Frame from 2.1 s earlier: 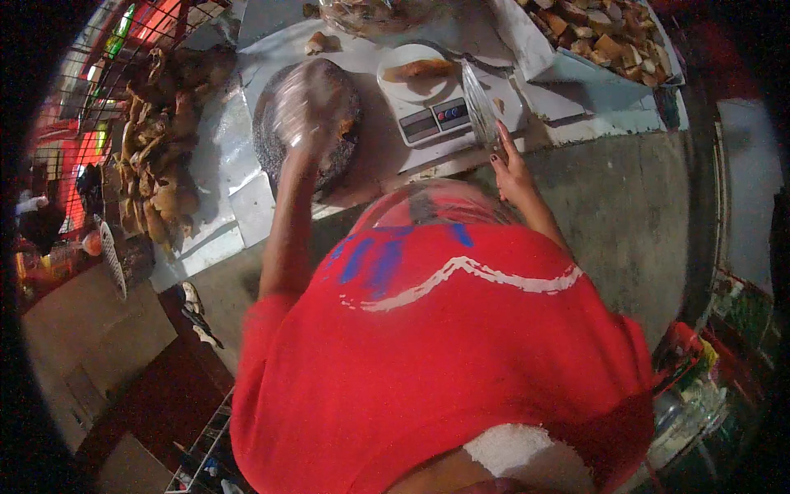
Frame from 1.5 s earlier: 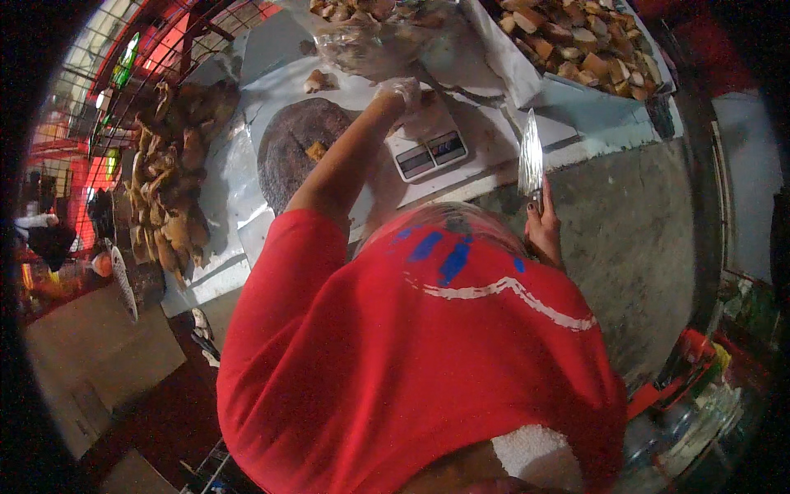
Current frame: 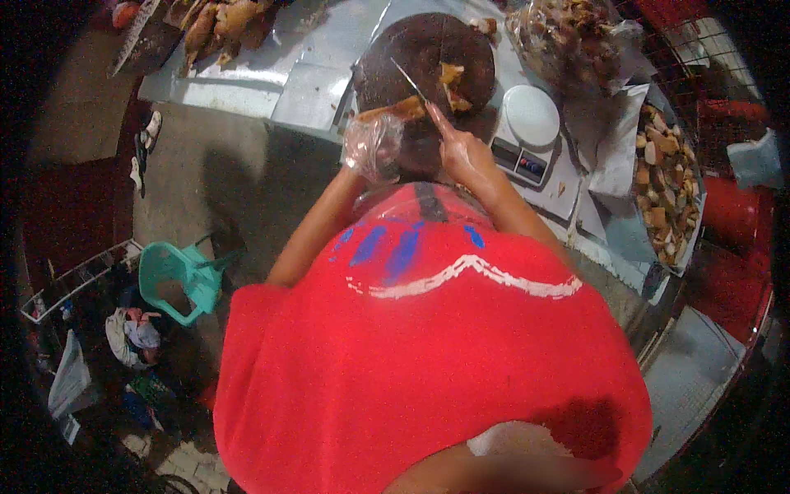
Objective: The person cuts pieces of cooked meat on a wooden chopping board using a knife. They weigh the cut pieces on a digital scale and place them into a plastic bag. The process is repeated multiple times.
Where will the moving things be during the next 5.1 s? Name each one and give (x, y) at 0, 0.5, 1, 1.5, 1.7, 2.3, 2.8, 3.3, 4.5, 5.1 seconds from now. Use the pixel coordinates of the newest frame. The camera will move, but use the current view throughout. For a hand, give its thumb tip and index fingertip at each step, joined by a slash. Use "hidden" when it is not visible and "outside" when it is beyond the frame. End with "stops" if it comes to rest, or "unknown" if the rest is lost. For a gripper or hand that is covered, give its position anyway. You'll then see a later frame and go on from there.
large kitchen knife: (417, 94) (431, 101) (538, 146) (562, 189) (567, 179) (563, 170) (558, 174) (549, 179) (563, 188) (564, 178)
long strip of cooked meat: (393, 111) (395, 108) (474, 107) (542, 115) (538, 113) (538, 113) (538, 113) (538, 113) hidden hidden
left hand: (390, 130)/(390, 125) (391, 109)/(372, 89) (457, 96)/(450, 75) (531, 120)/(542, 99) (498, 94)/(506, 69) (449, 95)/(453, 88) (480, 75)/(494, 56) (559, 2)/outside (566, 58)/(594, 71) (349, 111)/(345, 91)
right hand: (442, 149)/(432, 106) (448, 149)/(445, 107) (532, 201)/(552, 169) (550, 229)/(569, 204) (563, 215)/(579, 190) (562, 207)/(574, 179) (559, 212)/(570, 186) (550, 214)/(560, 189) (552, 217)/(569, 194) (557, 216)/(568, 192)

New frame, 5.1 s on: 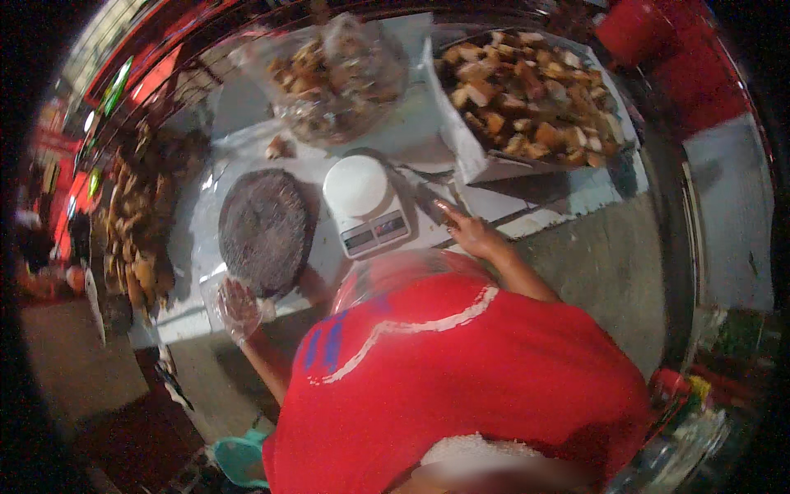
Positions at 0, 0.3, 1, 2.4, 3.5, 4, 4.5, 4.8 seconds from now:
large kitchen knife: (426, 195) (432, 190) hidden (460, 231) (477, 244) (408, 214) (257, 247) (264, 248)
broad slab of cooked meat: hidden hidden (150, 275) (150, 275) (250, 200) (267, 247) (254, 235) (249, 241)
left hand: (244, 289)/(230, 279) (217, 304)/(214, 291) (205, 277)/(192, 284) (161, 258)/(161, 257) (238, 208)/(241, 199) (272, 226)/(275, 212) (253, 269)/(251, 258) (250, 267)/(249, 259)
right hand: (450, 229)/(440, 201) (455, 225)/(447, 196) (444, 233)/(448, 207) (464, 256)/(485, 238) (465, 284)/(489, 270) (410, 257)/(417, 223) (315, 292)/(285, 261) (318, 290)/(288, 261)

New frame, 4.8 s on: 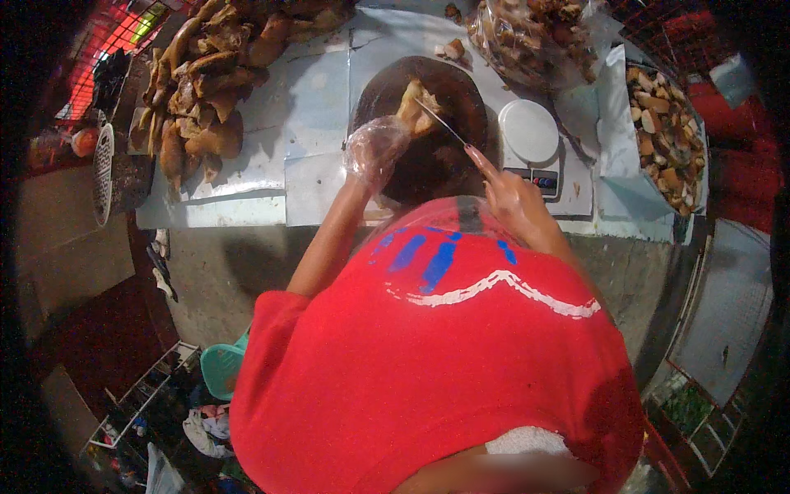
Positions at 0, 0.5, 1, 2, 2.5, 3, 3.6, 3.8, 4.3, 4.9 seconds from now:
large kitchen knife: (444, 125) (437, 124) (413, 103) (439, 136) (423, 118) (530, 155) (568, 179) (574, 175) (568, 159) (571, 161)
broad slab of cooked meat: (416, 111) (418, 111) (418, 110) (425, 134) (405, 154) (413, 161) stops
pale slice of cooked meat: hidden hidden hidden hidden (437, 108) (431, 120) (504, 113) (533, 128) (526, 133) (533, 129)
left hand: (397, 141)/(397, 131) (402, 143)/(396, 134) (404, 145)/(398, 137) (389, 170)/(385, 162) (383, 180)/(376, 172) (427, 122)/(407, 108) (498, 124)/(491, 114) (529, 140)/(530, 113) (448, 163)/(422, 135) (521, 148)/(514, 123)
right hand: (491, 189)/(477, 149) (480, 187)/(462, 143) (454, 160)/(437, 119) (485, 190)/(468, 149) (454, 154)/(437, 119) (548, 202)/(547, 162) (570, 221)/(581, 192) (577, 208)/(590, 180) (578, 195)/(584, 167) (581, 199)/(587, 168)

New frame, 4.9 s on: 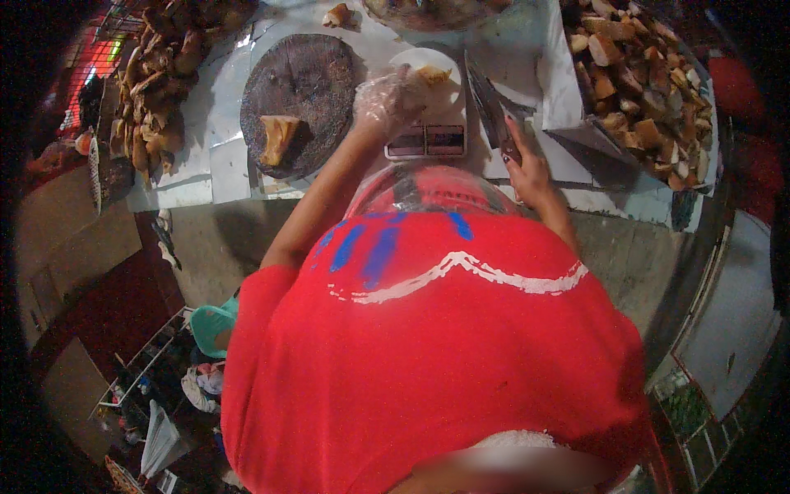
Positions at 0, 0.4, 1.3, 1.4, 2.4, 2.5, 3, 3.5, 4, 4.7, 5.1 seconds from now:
large kitchen knife: (489, 109) (459, 92) (319, 85) (308, 82) (484, 84) (496, 87) (503, 95) (508, 100) (517, 120) (528, 129) (507, 116)
pale slice of cooked meat: (427, 77) (401, 75) (330, 96) (329, 96) (424, 78) (425, 78) (418, 82) (418, 82) (408, 74) hidden hidden
left hand: (417, 101)/(405, 74) (386, 94)/(383, 89) (330, 118)/(324, 113) (331, 119)/(326, 111) (415, 94)/(404, 82) (415, 94)/(405, 78) (289, 155)/(262, 139) (301, 145)/(277, 129) (404, 80)/(403, 67) outside (247, 170)/(231, 161)
right hand: (512, 157)/(510, 115) (494, 150)/(485, 103) (388, 111)/(345, 87) (375, 110)/(335, 86) (495, 118)/(497, 76) (508, 135)/(516, 94) (512, 150)/(524, 111) (516, 152)/(525, 113) (514, 167)/(535, 136) (517, 178)/(536, 148) (511, 160)/(515, 120)

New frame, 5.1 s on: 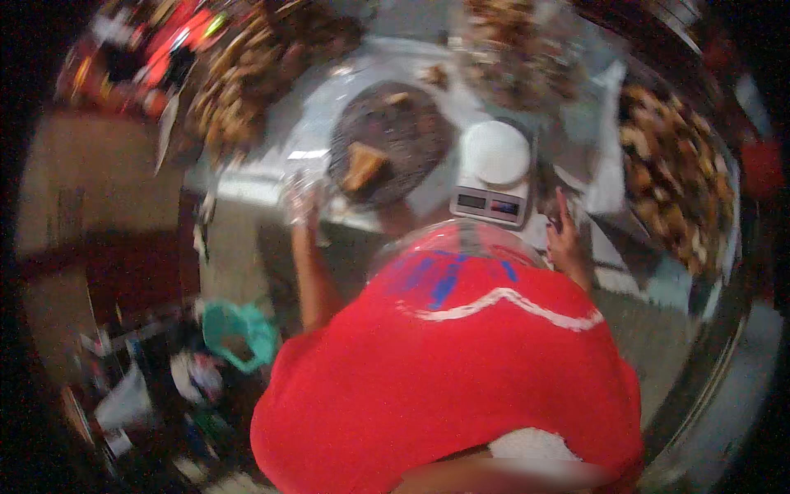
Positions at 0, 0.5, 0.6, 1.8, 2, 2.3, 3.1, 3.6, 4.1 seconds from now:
large kitchen knife: (549, 185) (393, 166) (376, 163) (538, 186) (494, 168) (410, 166) (387, 162) (391, 164) (383, 154)
broad slab of cooked meat: (363, 167) (362, 164) (362, 163) (478, 148) (412, 141) (388, 165) (392, 152) stops
left hand: (315, 176)/(303, 164) (368, 183)/(353, 176) (368, 185)/(356, 179) (465, 162)/(460, 148) (413, 163)/(402, 152) (368, 191)/(350, 181) (399, 180)/(390, 173) (395, 173)/(380, 169) (382, 186)/(382, 179)
right hand: (546, 226)/(555, 190) (451, 196)/(418, 168) (445, 197)/(410, 169) (547, 243)/(554, 204) (522, 220)/(516, 178) (466, 200)/(434, 167) (447, 194)/(408, 165) (447, 198)/(411, 170) (426, 185)/(400, 158)

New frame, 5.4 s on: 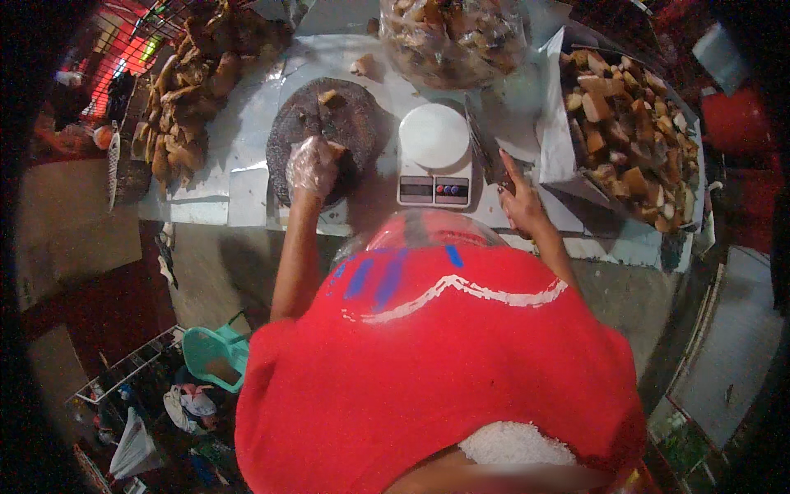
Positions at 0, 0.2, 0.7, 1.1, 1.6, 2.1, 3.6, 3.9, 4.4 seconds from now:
large kitchen knife: (481, 146) (485, 157) (498, 166) (488, 158) (525, 145) (528, 151) (513, 170) stops
broad slab of cooked meat: (333, 151) (365, 144) (436, 137) (436, 137) (436, 137) (425, 127) hidden hidden hidden
left hand: (333, 152)/(329, 150) (365, 148)/(357, 141) (391, 142)/(389, 125) (270, 182)/(260, 176) (411, 148)/(393, 120) (434, 133)/(434, 119) (367, 95)/(358, 78) (352, 106)/(325, 88) (326, 110)/(301, 91)
right hand: (503, 193)/(504, 151) (506, 203)/(509, 162) (510, 207)/(516, 170) (505, 202)/(507, 161) (521, 196)/(530, 160) (519, 204)/(531, 174) (400, 181)/(400, 159) (379, 186)/(382, 165) (336, 186)/(339, 166)

